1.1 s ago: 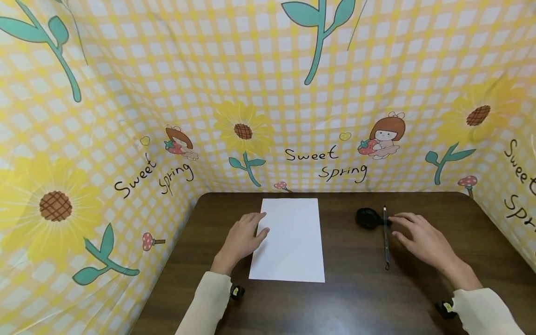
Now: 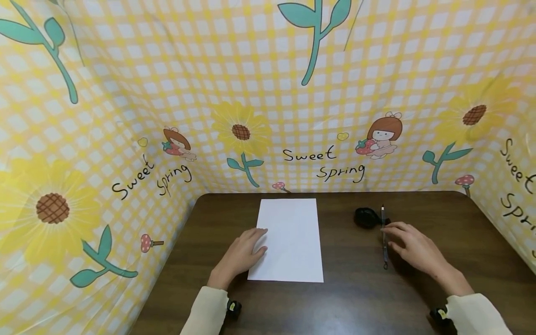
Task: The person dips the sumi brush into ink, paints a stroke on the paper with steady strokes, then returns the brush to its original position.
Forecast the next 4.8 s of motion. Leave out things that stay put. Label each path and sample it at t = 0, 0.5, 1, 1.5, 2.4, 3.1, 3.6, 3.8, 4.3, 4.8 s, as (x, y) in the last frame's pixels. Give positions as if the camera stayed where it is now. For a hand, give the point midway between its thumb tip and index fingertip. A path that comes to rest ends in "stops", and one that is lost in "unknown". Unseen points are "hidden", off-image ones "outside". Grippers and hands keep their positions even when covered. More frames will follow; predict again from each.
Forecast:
thin ink brush: (384, 236) (384, 236) (384, 236) (384, 236) (384, 236) (384, 237) (384, 235) (384, 233) (391, 224) (395, 216)
right hand: (373, 236) (371, 240) (370, 241) (371, 242) (371, 244) (372, 244) (372, 243) (373, 240) (379, 230) (380, 221)

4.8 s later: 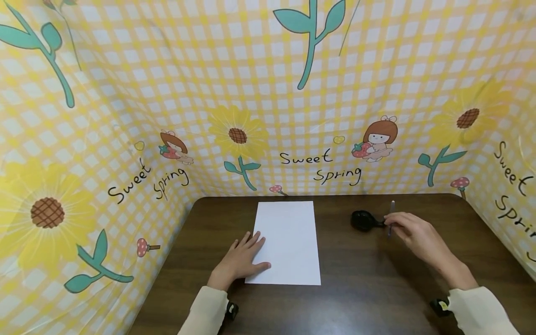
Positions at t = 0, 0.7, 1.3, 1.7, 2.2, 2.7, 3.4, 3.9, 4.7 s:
thin ink brush: (391, 219) (388, 216) (386, 210) (386, 207) (386, 203) (388, 202) (387, 205) stops
right hand: (377, 224) (375, 215) (374, 210) (375, 206) (377, 202) (378, 201) (377, 202) stops

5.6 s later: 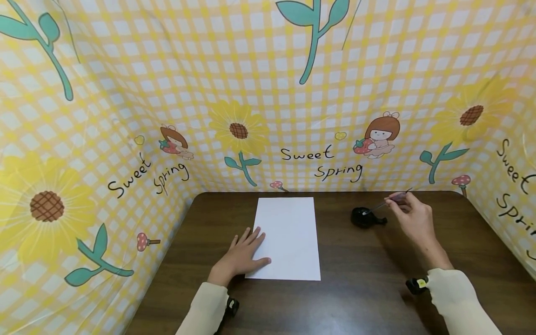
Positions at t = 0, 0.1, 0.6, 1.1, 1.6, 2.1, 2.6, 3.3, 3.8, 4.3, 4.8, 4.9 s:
thin ink brush: (388, 202) (388, 202) (388, 204) (389, 205) (390, 204) (396, 205) (402, 207) (406, 207) (407, 207) (402, 207) stops
right hand: (378, 199) (378, 199) (378, 201) (378, 203) (379, 202) (386, 202) (393, 203) stops

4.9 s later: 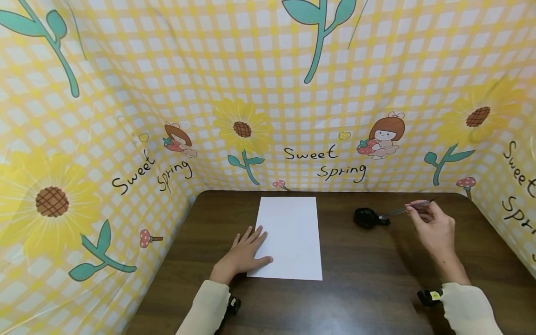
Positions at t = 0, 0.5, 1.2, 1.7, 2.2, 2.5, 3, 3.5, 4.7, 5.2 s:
thin ink brush: (407, 209) (408, 209) (409, 210) (410, 211) (413, 210) (413, 208) (412, 206) (408, 203) (386, 202) (377, 201)
right hand: (398, 206) (400, 206) (401, 206) (402, 207) (406, 206) (406, 205) (404, 203) (402, 200) (378, 199) (367, 198)

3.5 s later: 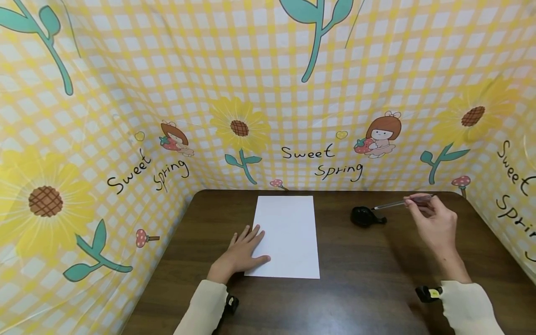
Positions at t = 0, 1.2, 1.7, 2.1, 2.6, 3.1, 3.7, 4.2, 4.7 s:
thin ink brush: (405, 202) (383, 200) (374, 200) (369, 198) (361, 198) (348, 198) (338, 197) (328, 199) (318, 201)
right hand: (398, 199) (375, 197) (364, 197) (360, 195) (352, 196) (341, 195) (330, 193) (320, 196) (310, 198)

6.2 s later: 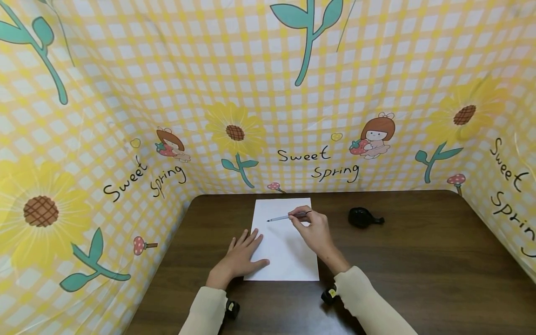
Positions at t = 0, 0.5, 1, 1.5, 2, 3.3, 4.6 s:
thin ink brush: (290, 216) (286, 217) (284, 220) (284, 222) (284, 223) (285, 224) (295, 226)

